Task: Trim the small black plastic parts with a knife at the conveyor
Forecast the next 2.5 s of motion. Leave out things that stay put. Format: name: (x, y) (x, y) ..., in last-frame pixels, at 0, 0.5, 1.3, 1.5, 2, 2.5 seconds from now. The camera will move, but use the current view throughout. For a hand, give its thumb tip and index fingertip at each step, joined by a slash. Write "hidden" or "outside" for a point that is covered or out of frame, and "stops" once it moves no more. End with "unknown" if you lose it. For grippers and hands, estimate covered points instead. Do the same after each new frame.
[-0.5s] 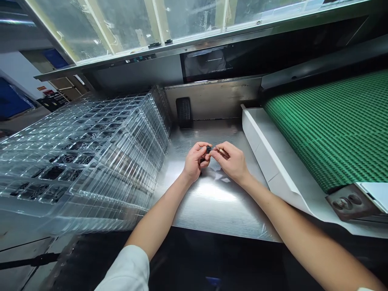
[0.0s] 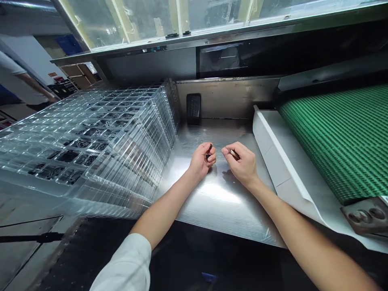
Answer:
small trimming knife: (233, 154) (223, 160) (232, 148) (234, 148) (234, 149) (227, 150)
small black plastic part: (207, 157) (208, 156) (218, 151) (219, 153) (219, 149) (217, 146)
left hand: (213, 142)/(210, 146) (208, 144)/(207, 146) (220, 145)/(219, 149) (222, 145)/(222, 148) (221, 146)/(225, 143) (219, 144)/(221, 141)
right hand: (224, 150)/(224, 154) (214, 157)/(212, 155) (221, 148)/(221, 152) (221, 148)/(221, 152) (222, 148)/(222, 151) (226, 148)/(222, 152)

